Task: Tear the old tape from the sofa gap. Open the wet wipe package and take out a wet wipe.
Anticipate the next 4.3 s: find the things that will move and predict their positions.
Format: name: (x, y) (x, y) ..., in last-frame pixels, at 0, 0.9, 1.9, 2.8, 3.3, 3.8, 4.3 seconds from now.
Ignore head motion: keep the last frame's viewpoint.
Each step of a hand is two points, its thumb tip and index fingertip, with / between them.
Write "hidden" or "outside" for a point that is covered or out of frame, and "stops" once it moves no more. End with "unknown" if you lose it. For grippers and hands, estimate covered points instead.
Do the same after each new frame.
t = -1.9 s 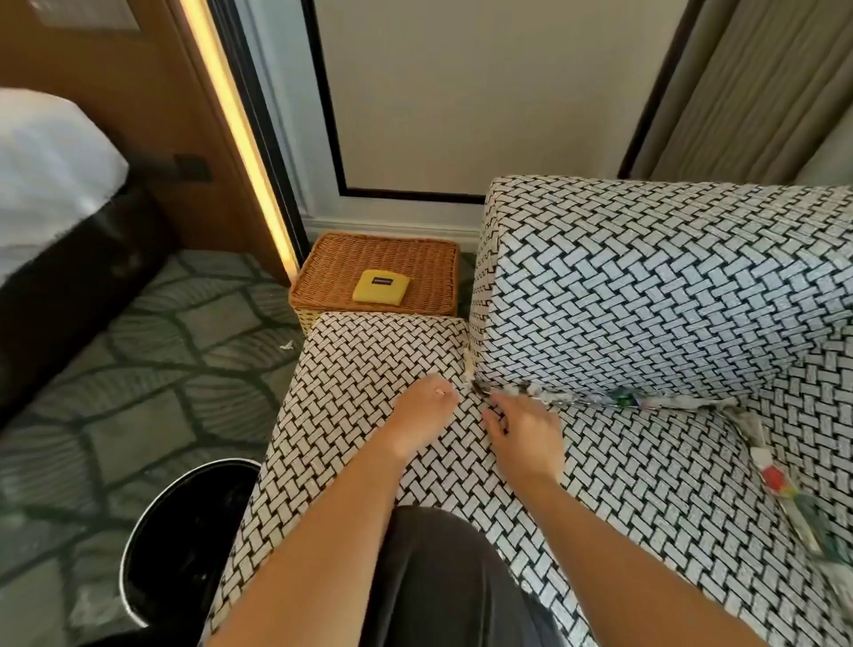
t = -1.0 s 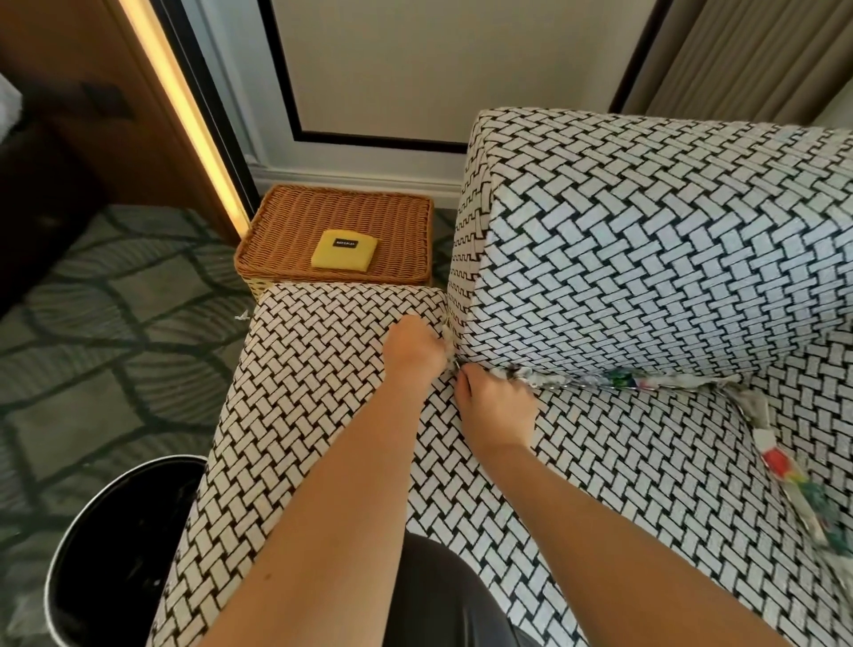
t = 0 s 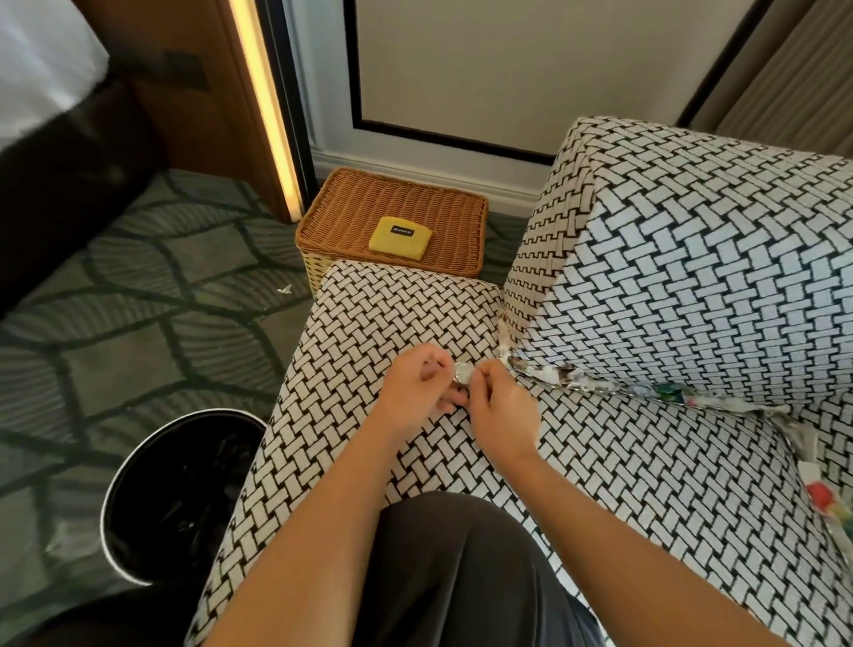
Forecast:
yellow coin pouch: (400, 237) (400, 237) (407, 218) (539, 483) outside outside outside
silver coin: (461, 372) (369, 271) (367, 278) (476, 434) outside (703, 600) (791, 525)
silver coin: (467, 375) hidden hidden hidden hidden hidden (752, 521)
left hand: (451, 368)/(457, 370) (364, 266)/(372, 267) (366, 271)/(373, 274) (475, 422)/(486, 414) (619, 646)/(644, 641) outside/(679, 641) (555, 584)/(590, 518)
right hand: (475, 369)/(472, 381) (401, 242)/(422, 232) (417, 230)/(424, 230) (561, 533)/(528, 511) outside (714, 599)/(708, 633) (760, 507)/(754, 587)

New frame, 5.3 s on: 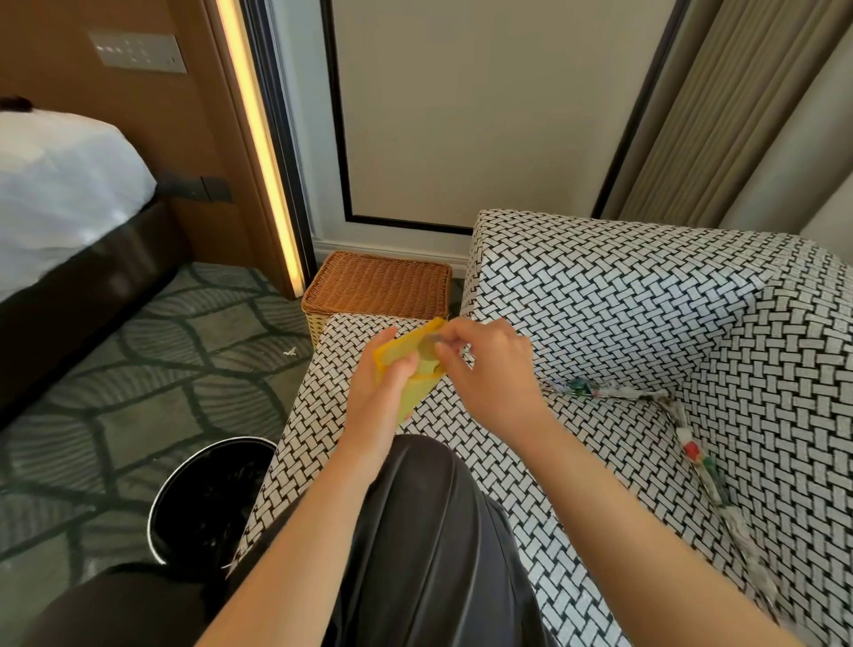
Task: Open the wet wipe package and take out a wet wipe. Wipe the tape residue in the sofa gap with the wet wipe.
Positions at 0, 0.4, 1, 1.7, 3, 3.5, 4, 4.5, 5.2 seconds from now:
yellow coin pouch: (412, 363) (413, 373) (401, 379) (400, 381) (397, 380) stops
silver coin: hidden hidden hidden hidden hidden (468, 376) (475, 387) (450, 381) (406, 372)
left hand: (412, 351)/(403, 324) (425, 366)/(421, 371) (401, 374)/(404, 374) (398, 375)/(403, 384) (392, 372)/(398, 385) (395, 374)/(399, 384) (394, 375)/(400, 378) (396, 374)/(397, 379) (396, 374)/(394, 367)
right hand: (438, 337)/(434, 339) (462, 369)/(450, 368) (475, 384)/(483, 378) (472, 380)/(480, 379) (480, 380)/(482, 376) (475, 382)/(478, 382) (476, 386)/(487, 392) (470, 382)/(476, 379) (410, 368)/(404, 375)

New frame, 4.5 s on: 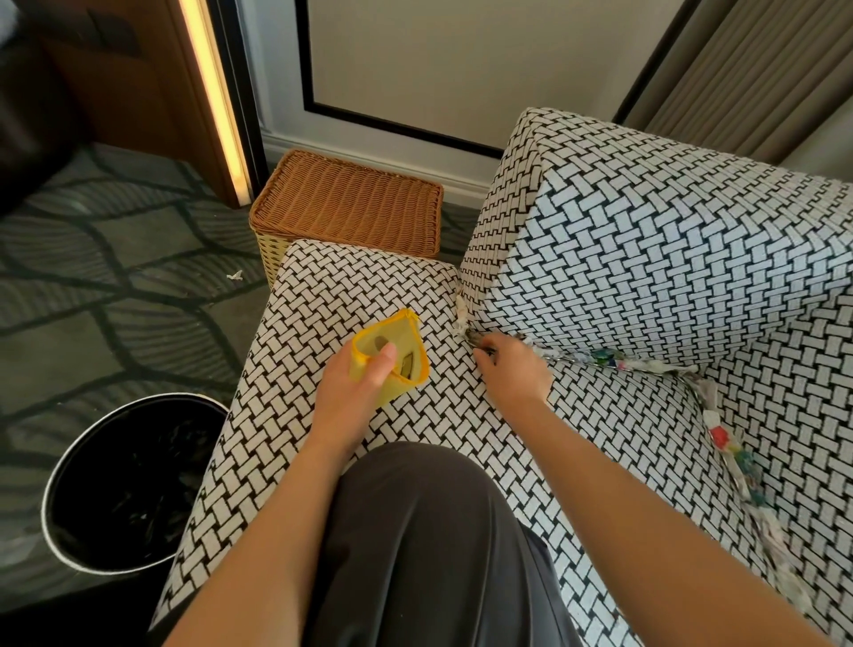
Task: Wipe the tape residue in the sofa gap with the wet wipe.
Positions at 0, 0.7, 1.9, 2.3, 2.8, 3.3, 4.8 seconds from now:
yellow coin pouch: (395, 354) (390, 352) (382, 349) (389, 350) (432, 368) (531, 339) (484, 338)
silver coin: (460, 349) (412, 343) hidden hidden hidden hidden hidden
silver coin: hidden hidden hidden (493, 382) (485, 350) hidden hidden
left hand: (396, 343)/(397, 350) (401, 348)/(391, 330) (374, 341)/(383, 334) (387, 345)/(390, 341) (448, 373)/(399, 329) (523, 316)/(530, 335) (475, 307)/(474, 342)
right hand: (479, 346)/(485, 342) (419, 337)/(408, 346) (497, 345)/(516, 351) (497, 374)/(491, 386) (491, 339)/(485, 353) (588, 351)/(575, 330) (518, 352)/(537, 355)

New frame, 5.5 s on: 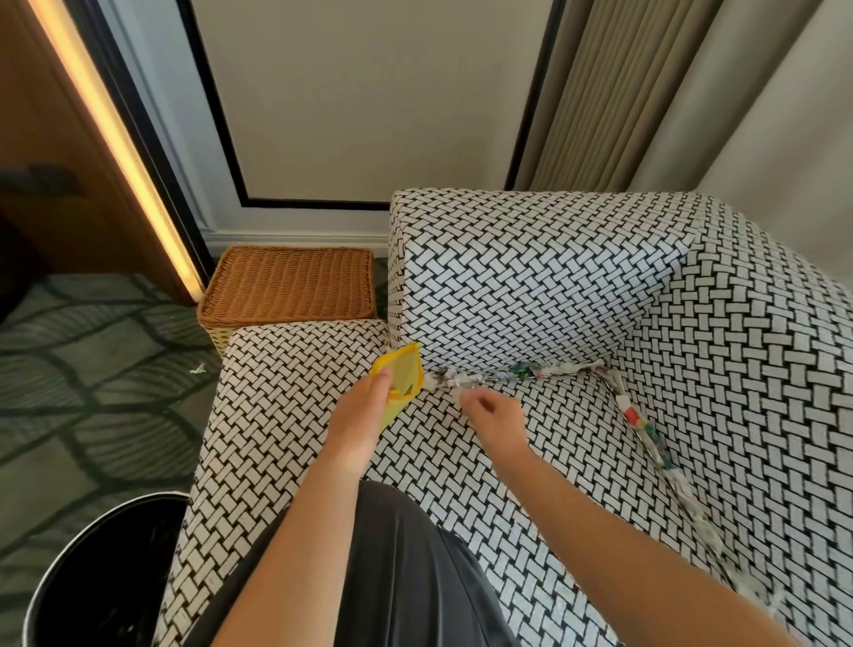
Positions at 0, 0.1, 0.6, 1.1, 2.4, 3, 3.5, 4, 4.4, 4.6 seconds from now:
yellow coin pouch: (401, 379) (407, 381) (421, 390) (416, 389) (418, 395) (418, 394) (418, 392) (418, 391) (427, 401) (431, 403)
silver coin: (458, 394) (452, 380) (433, 384) hidden hidden hidden hidden hidden hidden hidden
silver coin: hidden hidden hidden hidden hidden hidden hidden (477, 402) (488, 427) (498, 444)
left hand: (387, 362)/(393, 391) (391, 364)/(397, 394) (408, 368)/(422, 395) (402, 366)/(409, 392) (412, 371)/(426, 384) (414, 379)/(411, 391) (411, 380)/(413, 399) (410, 381)/(411, 400) (422, 383)/(414, 414) (437, 382)/(414, 410)
right hand: (459, 393)/(455, 410) (451, 377)/(444, 390) (439, 379)/(429, 398) (469, 396)/(487, 379) (432, 379)/(424, 397) (476, 382)/(496, 372) (473, 378)/(494, 378) (476, 401)/(478, 395) (485, 425)/(497, 425) (491, 441)/(503, 439)

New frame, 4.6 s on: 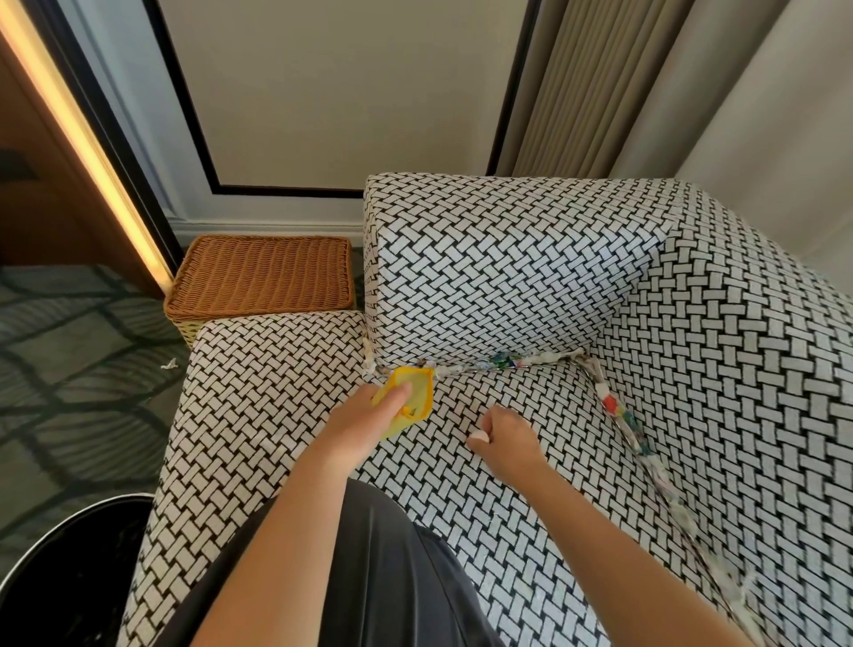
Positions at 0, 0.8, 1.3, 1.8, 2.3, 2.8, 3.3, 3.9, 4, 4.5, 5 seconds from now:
yellow coin pouch: (409, 396) (410, 397) (403, 401) (402, 400) (407, 408) (439, 416) (441, 412) (430, 403) (429, 402) (429, 403) (437, 411)
silver coin: hidden hidden hidden hidden (476, 399) (442, 410) hidden hidden hidden hidden hidden
silver coin: hidden hidden hidden hidden hidden hidden hidden hidden hidden (483, 370) (459, 410)
left hand: (414, 375)/(392, 403) (414, 384)/(401, 397) (405, 395)/(398, 410) (408, 394)/(401, 412) (418, 407)/(392, 392) (436, 383)/(433, 419) (432, 381)/(429, 406) (420, 374)/(423, 398) (420, 376)/(419, 395) (419, 378)/(420, 398) (434, 385)/(425, 408)
right hand: (471, 433)/(484, 431) (482, 380)/(461, 378) (468, 371)/(481, 359) (466, 369)/(473, 365) (476, 402)/(471, 409) (450, 400)/(436, 419) (493, 398)/(513, 377) (476, 374)/(498, 364) (476, 373)/(496, 371) (484, 372)/(482, 376) (464, 408)/(454, 417)

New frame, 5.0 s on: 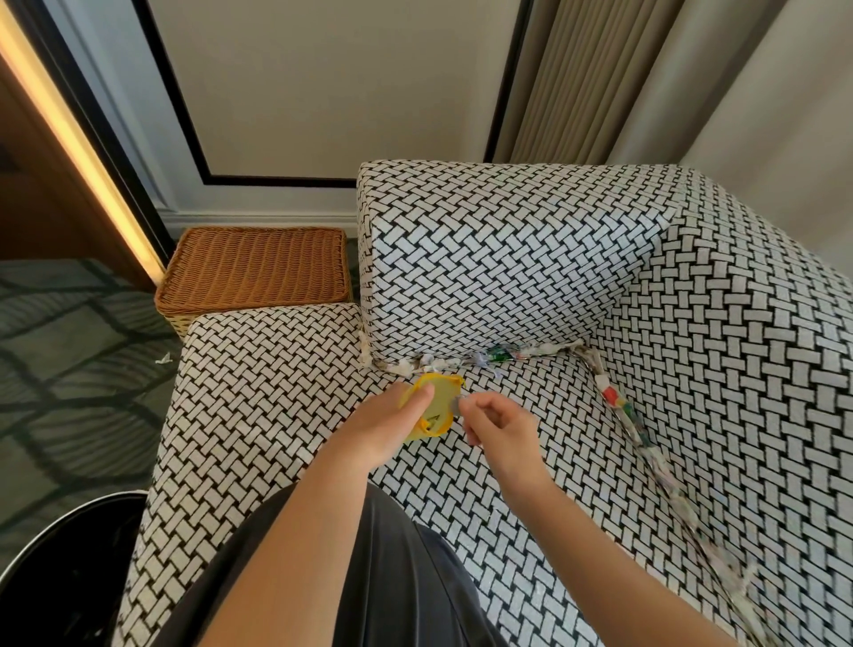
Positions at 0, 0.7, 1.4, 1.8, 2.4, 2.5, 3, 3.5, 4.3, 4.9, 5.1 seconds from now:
yellow coin pouch: (435, 406) (453, 404) (466, 392) (465, 392) (464, 390) (465, 390) (494, 420) (496, 429) (490, 408) stops
left hand: (431, 380)/(422, 403) (445, 378)/(438, 406) (452, 362)/(456, 383) (452, 362)/(453, 376) (450, 364)/(452, 388) (451, 363)/(452, 392) (488, 404)/(488, 421) (478, 414)/(487, 431) (475, 397)/(494, 405) (472, 395)/(492, 399) (470, 397)/(487, 394)
right hand: (462, 402)/(451, 411) (522, 398)/(523, 383) (494, 355)/(523, 353) (497, 358)/(514, 353) (491, 356)/(501, 361) (495, 354)/(500, 366) (534, 389)/(541, 424) (536, 410)/(543, 399) (513, 356)/(534, 357) (519, 355)/(523, 357) (540, 369)/(536, 375)

